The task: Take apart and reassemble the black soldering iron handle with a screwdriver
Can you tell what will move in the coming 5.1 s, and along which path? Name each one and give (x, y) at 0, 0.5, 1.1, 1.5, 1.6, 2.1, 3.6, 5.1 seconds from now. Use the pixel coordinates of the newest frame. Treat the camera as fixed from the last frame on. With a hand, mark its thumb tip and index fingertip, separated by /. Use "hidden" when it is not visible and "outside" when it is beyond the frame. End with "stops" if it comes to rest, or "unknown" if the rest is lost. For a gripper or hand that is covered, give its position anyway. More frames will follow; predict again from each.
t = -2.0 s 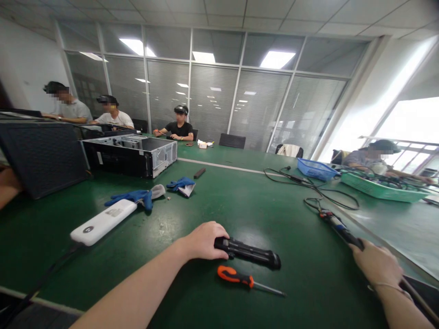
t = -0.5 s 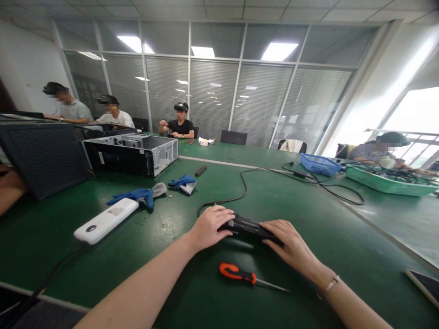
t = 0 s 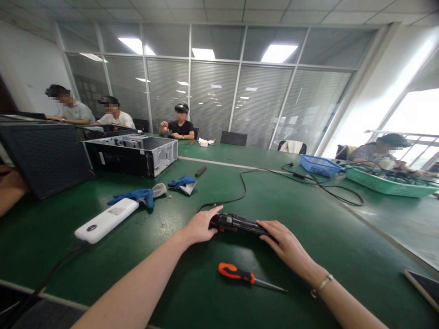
black plastic handle cover: (244, 224) (244, 225) (245, 227) (245, 227) (245, 228) (245, 229) (245, 233) (250, 239)
corded soldering iron body: (246, 230) (247, 233) (247, 234) (247, 235) (247, 234) (248, 235) (248, 238) (256, 244)
orange and black screwdriver: (251, 279) (251, 279) (251, 279) (251, 279) (251, 279) (251, 279) (255, 238) (251, 233)
left hand: (215, 231)/(224, 207) (220, 237)/(225, 203) (223, 241)/(229, 211) (223, 235)/(229, 214) (223, 235)/(229, 215) (224, 236)/(228, 217) (227, 245)/(228, 229) (230, 249)/(231, 232)
right hand: (263, 236)/(255, 222) (265, 236)/(256, 222) (264, 238)/(255, 224) (264, 239)/(256, 226) (264, 239)/(256, 226) (265, 239)/(258, 227) (250, 238)/(252, 216) (252, 242)/(252, 226)

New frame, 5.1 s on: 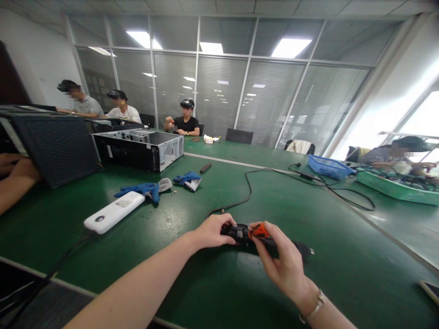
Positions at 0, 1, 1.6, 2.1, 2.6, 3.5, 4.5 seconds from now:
orange and black screwdriver: (257, 232) (259, 235) (258, 235) (257, 237) (260, 235) (262, 231) (263, 216)
left hand: (234, 246)/(236, 229) (234, 246)/(235, 229) (234, 246)/(236, 229) (234, 246)/(236, 229) (234, 246)/(235, 229) (234, 245)/(236, 229) (238, 254)/(239, 235)
right hand: (258, 241)/(260, 225) (258, 239)/(264, 224) (260, 242)/(267, 223) (259, 242)/(266, 224) (262, 239)/(269, 222) (265, 237)/(275, 216) (260, 217)/(270, 194)

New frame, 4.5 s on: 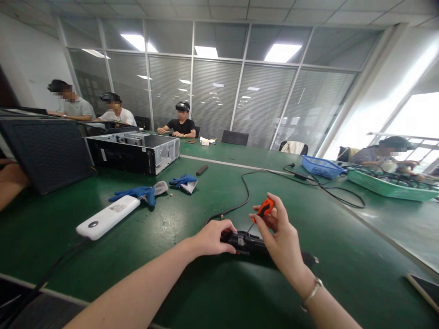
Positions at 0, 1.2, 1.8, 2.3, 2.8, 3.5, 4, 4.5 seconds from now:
corded soldering iron body: (262, 249) (261, 249) (261, 249) (261, 249) (261, 251) (272, 251) stops
orange and black screwdriver: (259, 217) (257, 215) (257, 215) (255, 215) (255, 217) (232, 235) (228, 240) (230, 236)
left hand: (235, 256)/(236, 237) (235, 257)/(236, 238) (235, 256)/(236, 237) (235, 257)/(236, 237) (235, 257)/(236, 237) (235, 250)/(240, 240) stops
right hand: (255, 218)/(264, 195) (254, 214)/(264, 193) (255, 215)/(265, 192) (255, 215)/(264, 194) (253, 218)/(262, 196) (236, 241)/(229, 228) (232, 243)/(223, 229) (234, 240)/(228, 229)

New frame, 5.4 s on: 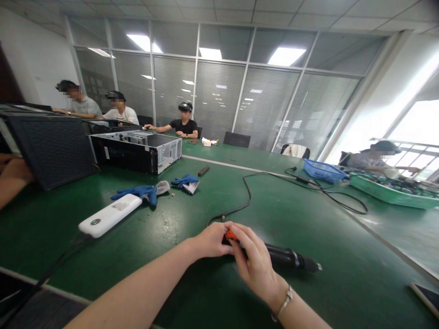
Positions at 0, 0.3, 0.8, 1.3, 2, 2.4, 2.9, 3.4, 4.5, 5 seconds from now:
black plastic handle cover: (266, 251) (266, 252) (266, 251) (266, 252) (258, 248) (258, 247) (259, 244) (307, 218) (345, 228) (346, 226)
corded soldering iron body: (274, 256) (275, 257) (274, 256) (274, 257) (263, 253) (263, 251) (270, 249) (314, 224) (352, 235) (354, 234)
orange and black screwdriver: (231, 237) (234, 238) (231, 239) (234, 238) (249, 291) (256, 293) stops
left hand: (236, 251)/(243, 238) (235, 252)/(243, 237) (235, 251)/(242, 239) (236, 251)/(239, 246) (237, 258)/(239, 239) (237, 259)/(239, 239) (235, 251)/(240, 231) (231, 239)/(235, 222) (230, 241)/(232, 237) (229, 241)/(231, 237)
right hand: (237, 244)/(230, 229) (237, 242)/(231, 229) (237, 244)/(229, 229) (237, 246)/(235, 230) (251, 300)/(230, 284) (285, 257)/(279, 243) (284, 261)/(275, 243) (321, 231)/(326, 229) (357, 235)/(366, 242) (358, 237)/(369, 238)

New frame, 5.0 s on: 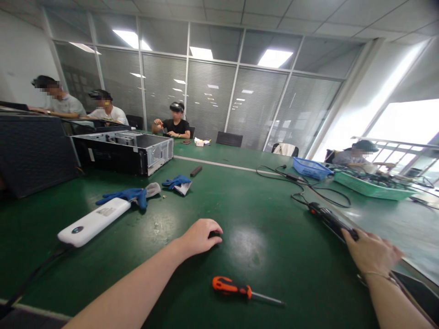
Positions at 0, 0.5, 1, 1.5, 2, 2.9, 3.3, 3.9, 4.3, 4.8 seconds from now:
black plastic handle cover: (331, 220) (331, 224) (314, 224) (260, 224) (245, 250) (245, 252) (245, 252) (247, 254) (245, 239) (240, 226)
corded soldering iron body: (337, 228) (338, 224) (336, 230) (336, 230) (336, 230) (303, 221) (256, 227) (253, 232) (252, 230) (244, 232)
left hand: (221, 242)/(223, 237) (221, 241)/(224, 238) (221, 242)/(223, 239) (222, 237)/(225, 221) (223, 260)/(228, 239) (223, 261)/(227, 242) (224, 261)/(227, 242) (223, 262)/(229, 243) (226, 243)/(233, 229) (222, 231)/(228, 216)
right hand: (341, 229)/(351, 230) (342, 228)/(347, 232) (322, 232)/(327, 239) (274, 233)/(272, 228) (267, 255)/(264, 247) (312, 233)/(314, 228) (272, 239)/(266, 227) (269, 244)/(262, 229) (262, 253)/(252, 234) (256, 238)/(250, 224)

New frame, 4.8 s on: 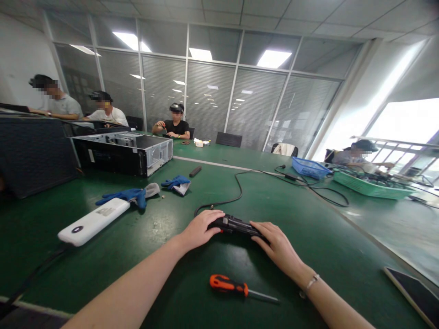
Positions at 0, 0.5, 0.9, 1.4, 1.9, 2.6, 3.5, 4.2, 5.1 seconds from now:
black plastic handle cover: (239, 226) (239, 224) (238, 224) (238, 226) (239, 226) (239, 231) (242, 236) stops
corded soldering iron body: (242, 231) (242, 230) (242, 230) (241, 232) (243, 231) (243, 235) (248, 241) (250, 244) (251, 244)
orange and black screwdriver: (244, 290) (244, 290) (244, 290) (244, 290) (244, 290) (244, 290) (257, 232) (240, 240) (243, 236)
left hand: (220, 231)/(227, 216) (220, 229)/(226, 216) (219, 226)/(225, 214) (218, 228)/(225, 216) (220, 231)/(224, 218) (219, 236)/(225, 222) (227, 244)/(233, 228) stops
right hand: (254, 238)/(249, 223) (254, 236)/(250, 222) (253, 235)/(249, 222) (252, 235)/(247, 223) (252, 236)/(247, 224) (251, 240)/(249, 230) (262, 236)/(280, 218) (245, 243)/(243, 232) (247, 244)/(249, 226)

